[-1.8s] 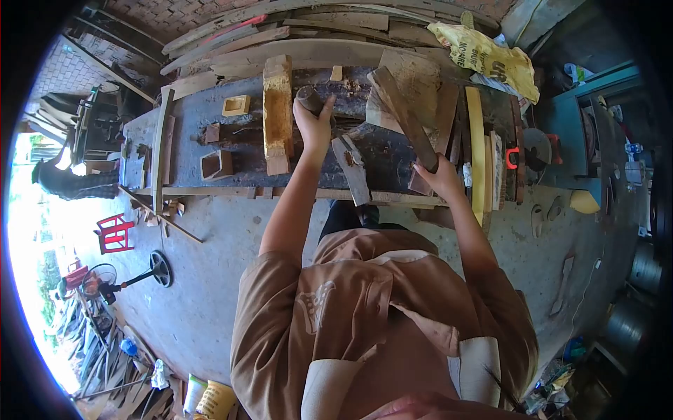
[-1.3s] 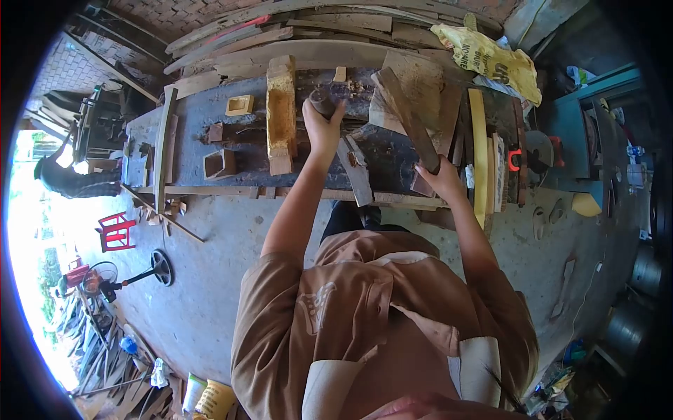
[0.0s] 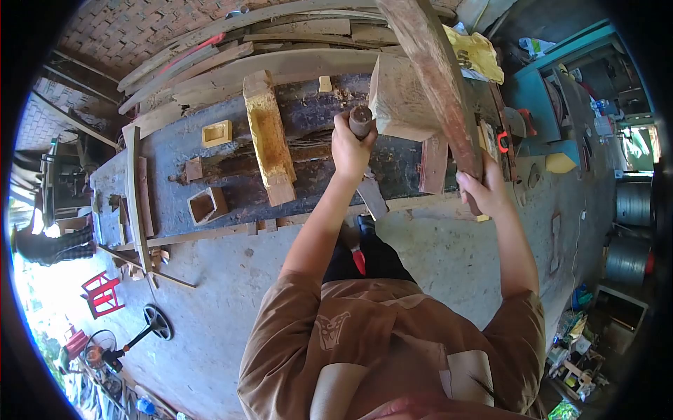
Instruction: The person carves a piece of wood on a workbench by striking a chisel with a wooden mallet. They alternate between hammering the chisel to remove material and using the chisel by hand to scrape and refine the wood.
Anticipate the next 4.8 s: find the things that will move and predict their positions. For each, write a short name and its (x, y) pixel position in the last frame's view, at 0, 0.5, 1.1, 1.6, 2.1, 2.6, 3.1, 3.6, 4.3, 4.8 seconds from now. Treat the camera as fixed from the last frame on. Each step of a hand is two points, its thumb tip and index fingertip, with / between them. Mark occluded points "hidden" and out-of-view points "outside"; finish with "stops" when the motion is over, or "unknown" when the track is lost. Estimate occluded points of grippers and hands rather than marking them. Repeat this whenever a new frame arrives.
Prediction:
wooden-handled chisel: (361, 124) (354, 128) (356, 128) (356, 130) (356, 132) (316, 135) (316, 145) (314, 146) (322, 145) (343, 128)
long wooden club mallet: (442, 82) (384, 122) (407, 127) (416, 94) (427, 107) stops
flat grey notched wood workpiece: (370, 191) (370, 191) (370, 191) (370, 191) (371, 185) (359, 180) (360, 170) (361, 170) (361, 170) (369, 179)
left hand: (375, 127)/(351, 116) (372, 128)/(348, 115) (374, 130)/(348, 117) (372, 128)/(349, 120) (372, 133)/(349, 118) (336, 127)/(320, 125) (310, 128)/(291, 125) (309, 130)/(301, 128) (317, 129)/(308, 125) (358, 130)/(347, 121)
right hand: (453, 179)/(453, 159) (436, 187)/(441, 162) (444, 198)/(457, 183) (429, 137)/(446, 132) (371, 202)/(390, 179) (375, 202)/(381, 177) (371, 186)/(381, 162) unknown

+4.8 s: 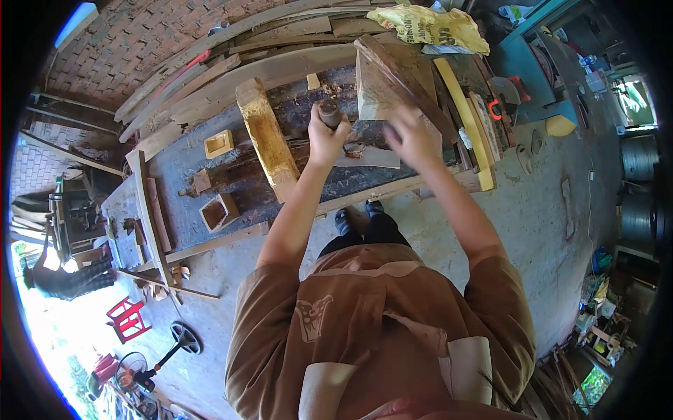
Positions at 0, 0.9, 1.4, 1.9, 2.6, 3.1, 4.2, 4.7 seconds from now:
wooden-handled chisel: (332, 118) (329, 124) (332, 127) (333, 130) (311, 135) (306, 148) (308, 141) (317, 135)
long wooden club mallet: (408, 86) (366, 55) (347, 86) (330, 105) (394, 100) (393, 162) stops
left hand: (347, 117)/(335, 111) (343, 125)/(333, 117) (349, 130)/(339, 122) (348, 129)/(338, 121) (326, 130)/(317, 127) (297, 129)/(289, 134) (294, 120)/(289, 123) (311, 111)/(306, 116)
right hand: (385, 134)/(389, 116) (406, 122)/(421, 108) (396, 153)/(416, 131) (395, 158)/(412, 131) (412, 142)/(430, 137) (409, 196)/(425, 189) stops

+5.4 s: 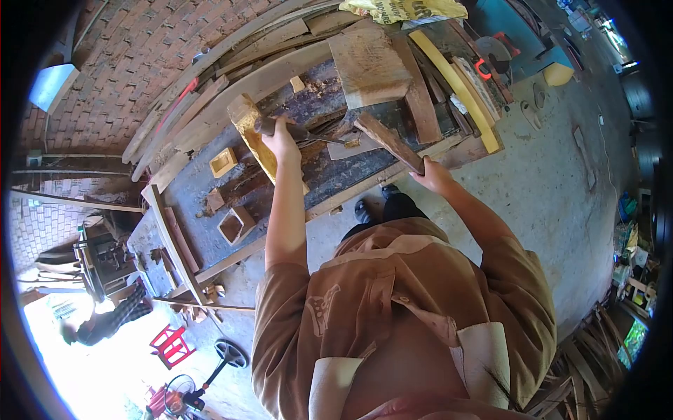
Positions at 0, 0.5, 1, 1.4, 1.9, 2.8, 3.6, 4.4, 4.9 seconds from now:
wooden-handled chisel: (299, 132) (293, 140) (295, 141) (296, 138) (313, 129) (320, 117) (313, 124) (310, 132) (306, 140)
long wooden club mallet: (390, 143) (390, 143) (391, 143) (390, 143) (390, 144) (354, 91) (328, 106) (325, 115) (332, 124)
left hand: (284, 114)/(282, 117) (271, 127)/(271, 129) (274, 125)/(272, 127) (277, 122)/(275, 123) (306, 110)/(299, 114) (334, 112)/(321, 107) (328, 117)/(316, 113) (324, 120)/(312, 119) (319, 125)/(307, 122)

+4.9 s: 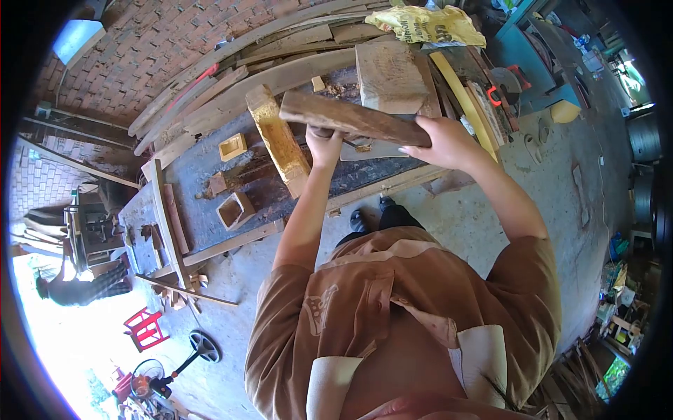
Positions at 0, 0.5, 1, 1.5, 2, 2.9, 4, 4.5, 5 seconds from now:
wooden-handled chisel: (325, 132) (309, 147) (303, 155) (310, 131) (327, 117) (326, 116) (356, 98) (374, 98) (367, 101)
long wooden club mallet: (355, 119) (386, 136) (382, 139) (382, 140) (383, 139) (383, 139) (384, 141) (394, 141) (408, 98)
left hand: (340, 120)/(329, 115) (325, 137)/(314, 137) (285, 146)/(285, 148) (287, 114)/(289, 118) (310, 90)/(312, 98) (301, 91)/(310, 100) (375, 95)/(365, 97) (386, 99)/(380, 94) (380, 105)/(374, 99)
right hand: (408, 154)/(424, 135) (407, 169)/(420, 160) (403, 169)/(417, 159) (402, 170)/(416, 159) (403, 170)/(416, 162) (404, 171)/(416, 162) (404, 171)/(416, 163) (411, 168)/(424, 159) (432, 140)/(445, 133)

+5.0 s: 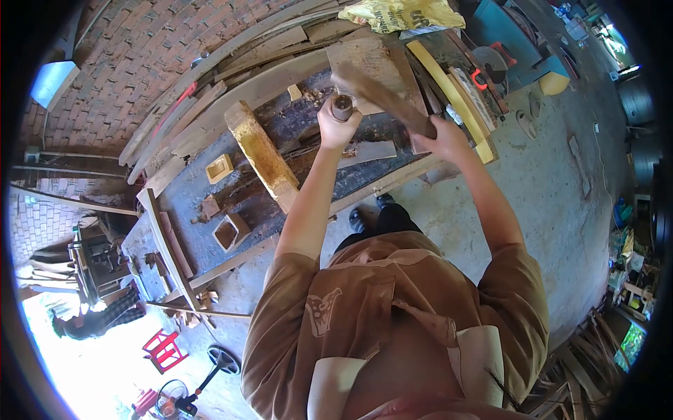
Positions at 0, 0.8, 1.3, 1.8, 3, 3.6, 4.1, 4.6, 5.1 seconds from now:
wooden-handled chisel: (342, 109) (345, 100) (340, 100) (338, 100) (343, 104) (344, 105) (333, 111) (324, 100) (318, 102)
long wooden club mallet: (385, 99) (381, 78) (367, 88) (373, 70) (384, 68) (370, 73) stops
left hand: (356, 111)/(348, 106) (358, 105)/(351, 100) (355, 104)/(347, 99) (352, 104)/(345, 100) (355, 107)/(348, 104) (357, 109)/(351, 100) (354, 168)/(332, 146) unknown
right hand: (415, 141)/(429, 131) (417, 128)/(424, 107) (405, 134)/(413, 120) (405, 123)/(415, 104) (397, 105)/(415, 96) (353, 92)/(356, 68) (317, 91)/(321, 92) (303, 68)/(308, 75) (292, 78)/(298, 82)

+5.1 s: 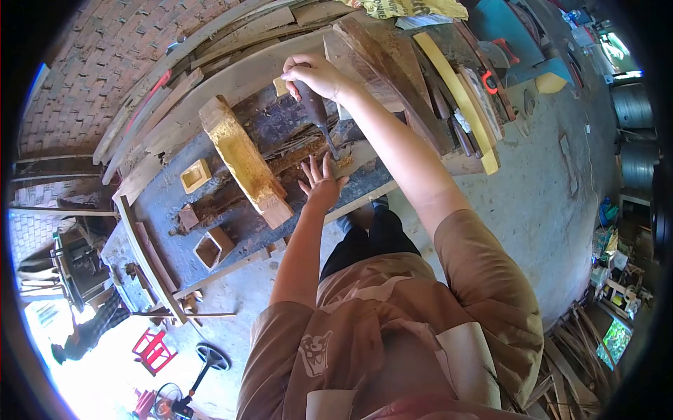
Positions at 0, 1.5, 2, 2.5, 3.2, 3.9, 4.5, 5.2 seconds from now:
wooden-handled chisel: (316, 108) (374, 149) (356, 147) (365, 154) (357, 157) (356, 165) (331, 160) (302, 156)
right hand: (283, 76)/(290, 82) (389, 118)/(394, 123) (368, 110)/(362, 123) (392, 120)/(374, 135) (383, 124)/(366, 139) (379, 140)/(360, 152) (329, 141)/(308, 141) (391, 98)/(411, 79)

